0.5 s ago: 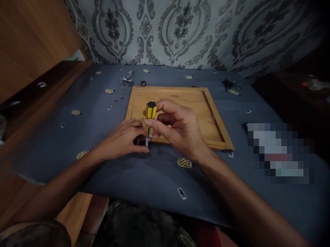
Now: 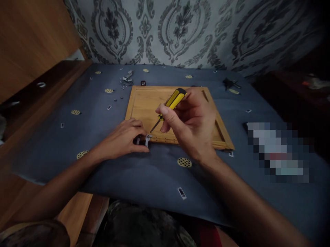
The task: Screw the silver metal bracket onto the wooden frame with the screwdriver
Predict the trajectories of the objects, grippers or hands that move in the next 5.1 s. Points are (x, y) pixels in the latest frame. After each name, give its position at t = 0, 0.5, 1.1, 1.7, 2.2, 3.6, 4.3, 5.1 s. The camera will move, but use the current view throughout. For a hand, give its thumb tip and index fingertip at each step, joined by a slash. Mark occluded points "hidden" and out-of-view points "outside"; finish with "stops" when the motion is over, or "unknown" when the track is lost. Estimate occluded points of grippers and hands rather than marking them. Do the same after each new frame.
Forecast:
yellow and black screwdriver: (168, 108) (164, 111) (157, 112) (143, 112) (149, 115) (157, 113) (156, 116) (155, 118)
right hand: (156, 107)/(170, 107) (148, 113)/(165, 113) (147, 116)/(152, 112) (131, 112)/(141, 114) (133, 118)/(149, 116) (143, 117)/(161, 116) unknown

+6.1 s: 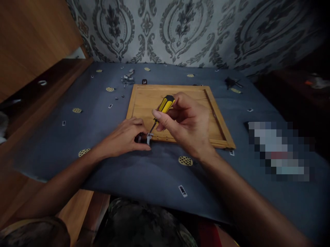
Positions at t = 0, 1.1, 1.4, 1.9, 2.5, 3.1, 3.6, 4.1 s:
yellow and black screwdriver: (162, 110) (156, 117) (157, 114) (173, 105) (163, 111) (158, 115) (171, 107) (164, 112)
right hand: (146, 114)/(166, 116) (141, 123)/(157, 122) (149, 118)/(152, 118) (157, 103)/(180, 111) (148, 112)/(167, 115) (149, 122)/(158, 120) (156, 105)/(174, 117) (149, 110)/(168, 118)

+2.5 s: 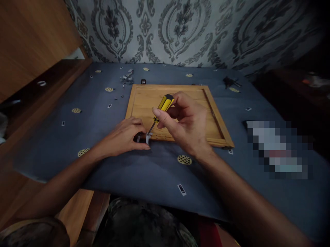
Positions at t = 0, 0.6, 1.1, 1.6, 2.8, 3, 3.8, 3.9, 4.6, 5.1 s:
yellow and black screwdriver: (161, 110) (156, 114) (169, 106) (162, 110) (172, 107) (166, 110) (161, 113) (161, 113) (159, 115) (155, 115)
right hand: (147, 111)/(165, 114) (147, 120)/(157, 119) (154, 104)/(172, 115) (148, 109)/(166, 117) (159, 101)/(178, 114) (153, 105)/(175, 115) (147, 112)/(166, 119) (146, 113)/(163, 117) (143, 118)/(163, 119) (145, 119)/(153, 116)

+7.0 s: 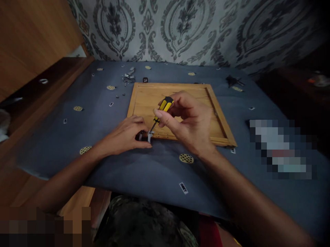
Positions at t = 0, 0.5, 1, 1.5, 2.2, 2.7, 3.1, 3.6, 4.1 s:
yellow and black screwdriver: (162, 111) (170, 108) (163, 112) (161, 112) (163, 112) (168, 109) (165, 112) (165, 111) (163, 113)
right hand: (149, 112)/(162, 113) (162, 106)/(166, 108) (153, 113)/(160, 109) (149, 116)/(156, 110) (147, 115)/(164, 114) (156, 107)/(172, 113) (153, 109)/(171, 116) (150, 111)/(160, 108) (150, 115)/(162, 115)

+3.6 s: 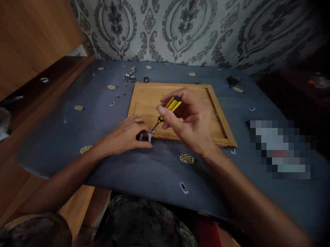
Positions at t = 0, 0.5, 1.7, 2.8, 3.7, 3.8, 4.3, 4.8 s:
right hand: (152, 110)/(161, 108) (152, 115)/(164, 115) (163, 104)/(168, 110) (150, 116)/(161, 115) (155, 109)/(173, 114) (154, 110)/(172, 115) (153, 113)/(168, 114) (149, 115)/(169, 117)

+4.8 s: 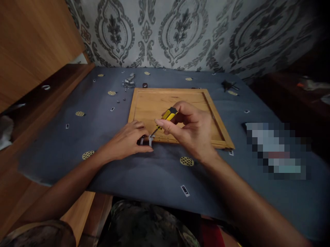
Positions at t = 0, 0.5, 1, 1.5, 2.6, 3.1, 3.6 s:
yellow and black screwdriver: (164, 119) (171, 116) (166, 118) (166, 119) (177, 109) (164, 117) (163, 117)
right hand: (149, 121)/(168, 123) (159, 114)/(173, 122) (156, 116)/(168, 124) (152, 119)/(166, 123) (171, 106)/(179, 116) (156, 116)/(167, 122) (153, 119)/(169, 122)

